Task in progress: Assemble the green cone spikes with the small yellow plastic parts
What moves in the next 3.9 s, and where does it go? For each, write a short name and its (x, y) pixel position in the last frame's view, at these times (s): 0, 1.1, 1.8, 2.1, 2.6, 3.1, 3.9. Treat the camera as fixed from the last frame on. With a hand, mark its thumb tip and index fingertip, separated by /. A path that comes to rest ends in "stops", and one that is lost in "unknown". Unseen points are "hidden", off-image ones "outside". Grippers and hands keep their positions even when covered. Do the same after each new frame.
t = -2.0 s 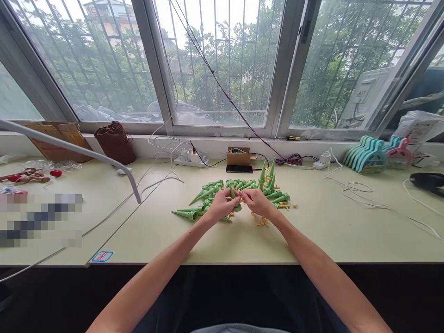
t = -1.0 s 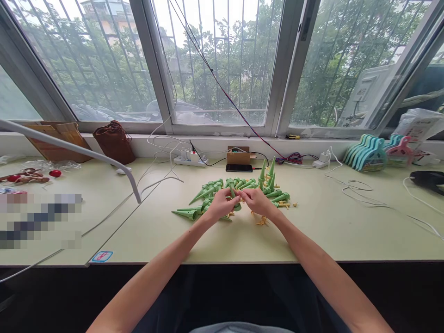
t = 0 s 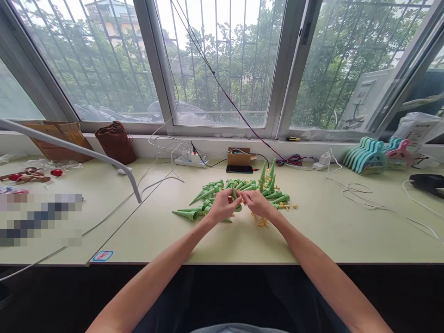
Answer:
left hand: (244, 198)/(240, 201) (242, 198)/(240, 200) (243, 195)/(240, 199) (238, 186)/(237, 195) (236, 184)/(237, 194) (236, 184)/(238, 195) (239, 190)/(232, 202)
right hand: (240, 193)/(247, 203) (241, 193)/(246, 203) (241, 191)/(250, 202) (240, 188)/(251, 200) (239, 194)/(248, 205) (238, 196)/(246, 209) (235, 205)/(246, 209)

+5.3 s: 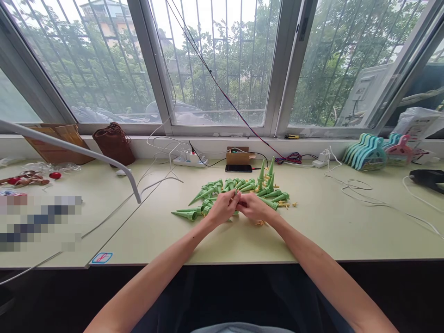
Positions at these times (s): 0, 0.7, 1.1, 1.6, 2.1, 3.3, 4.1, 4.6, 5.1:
green plastic cone spike: (236, 207) (236, 208) (236, 208) (238, 208) (245, 201) (250, 192) (247, 192) stops
left hand: (241, 194)/(234, 203) (241, 194)/(233, 203) (242, 194)/(236, 204) (243, 194)/(241, 200) (238, 189)/(236, 195) (234, 196)/(233, 192) (234, 201)/(234, 194) stops
right hand: (236, 206)/(240, 211) (235, 207)/(240, 212) (235, 206)/(242, 212) (239, 202)/(246, 206) (243, 195)/(250, 199) (250, 182)/(250, 189) (249, 184)/(252, 191) (248, 185)/(253, 191) (252, 179)/(252, 178)

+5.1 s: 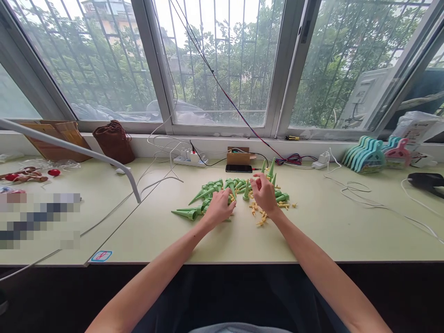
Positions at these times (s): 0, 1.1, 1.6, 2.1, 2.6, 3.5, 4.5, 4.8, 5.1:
left hand: (235, 202)/(233, 197) (232, 194)/(234, 189) (236, 197)/(242, 191) (236, 193)/(236, 185) (237, 188)/(234, 192) (241, 191)/(237, 192) stops
right hand: (252, 179)/(252, 178) (236, 195)/(237, 201) (236, 194)/(237, 195) (238, 190)/(241, 193) (236, 193)/(238, 190) (239, 189)/(235, 193) (239, 188)/(237, 195) (239, 187)/(239, 198) (241, 187)/(245, 197)

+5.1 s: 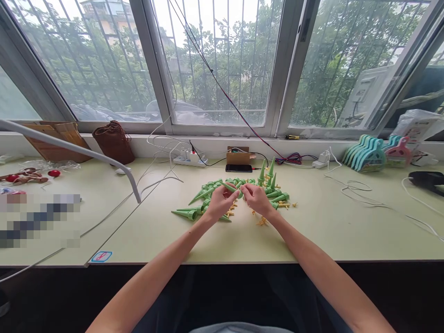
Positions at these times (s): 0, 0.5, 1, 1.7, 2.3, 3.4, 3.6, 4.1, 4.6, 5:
green plastic cone spike: (234, 190) (235, 191) (235, 193) (236, 194) (240, 202) (239, 199) (239, 201) stops
left hand: (242, 191)/(237, 192) (243, 193)/(238, 195) (243, 195)/(240, 196) (243, 198)/(240, 199) (241, 209)/(241, 211) (237, 207)/(237, 209) (237, 207)/(237, 209) (234, 206)/(239, 204) (227, 196)/(230, 194) (230, 201)/(232, 198)

